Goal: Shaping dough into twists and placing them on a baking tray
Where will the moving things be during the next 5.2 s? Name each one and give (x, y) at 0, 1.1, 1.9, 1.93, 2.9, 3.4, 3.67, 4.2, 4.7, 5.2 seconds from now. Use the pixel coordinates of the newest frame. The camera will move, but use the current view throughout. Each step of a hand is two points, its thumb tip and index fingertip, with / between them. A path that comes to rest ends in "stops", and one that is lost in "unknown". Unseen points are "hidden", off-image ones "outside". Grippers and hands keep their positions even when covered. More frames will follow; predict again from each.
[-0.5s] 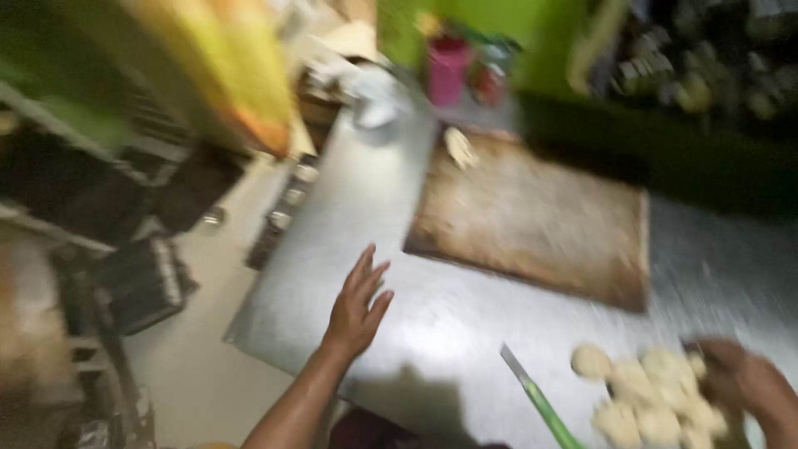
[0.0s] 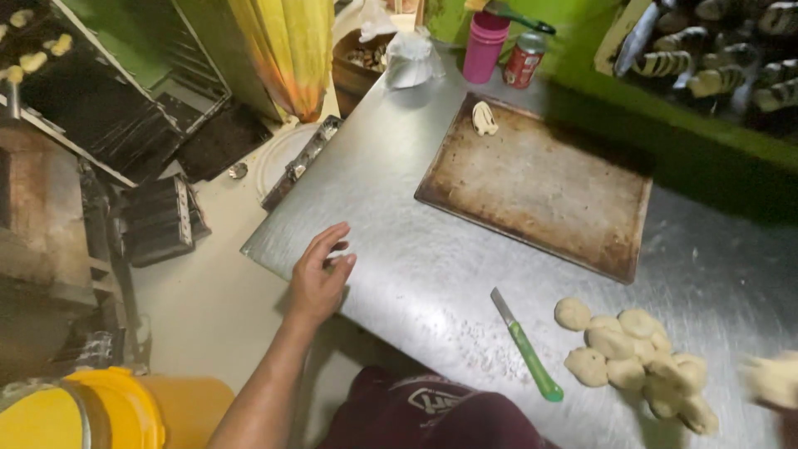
green-handled knife: (525, 347) hidden (529, 332) (528, 335) (446, 334) (433, 323) (443, 351) (461, 365) (523, 354) (523, 354)
piece of dough: hidden (440, 308) (453, 292) (452, 294) (443, 301) (445, 301) (443, 301) (448, 303) (442, 292) (440, 289)
left hand: (353, 257)/(348, 230) (445, 362)/(456, 320) (433, 333)/(453, 284) (431, 339)/(452, 289) (401, 314)/(406, 273) (419, 342)/(434, 310) (420, 332)/(424, 302) (445, 324)/(442, 316) (444, 299)/(430, 268) (419, 304)/(420, 294)

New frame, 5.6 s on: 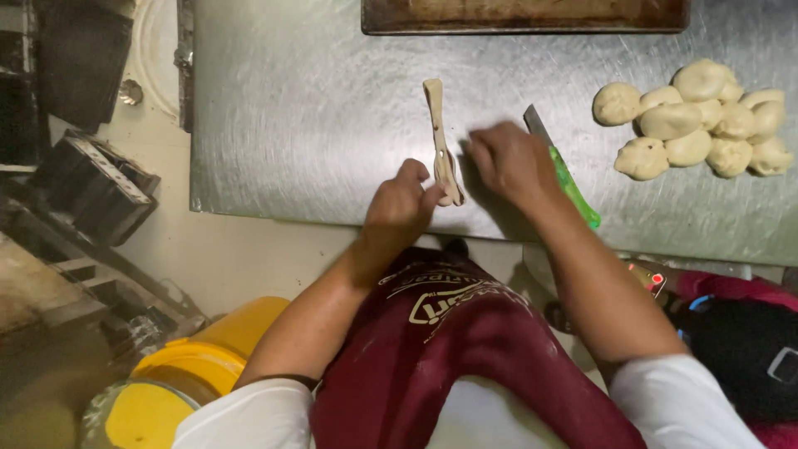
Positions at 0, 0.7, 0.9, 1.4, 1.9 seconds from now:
piece of dough: (441, 152) (459, 186) (471, 184) (478, 84) outside
left hand: (447, 187)/(427, 184) (452, 186)/(448, 169) (461, 176)/(463, 148) (463, 50)/(464, 30) outside
right hand: (468, 144)/(465, 135) (478, 197)/(479, 180) (490, 193)/(491, 174) (489, 98)/(504, 77) outside

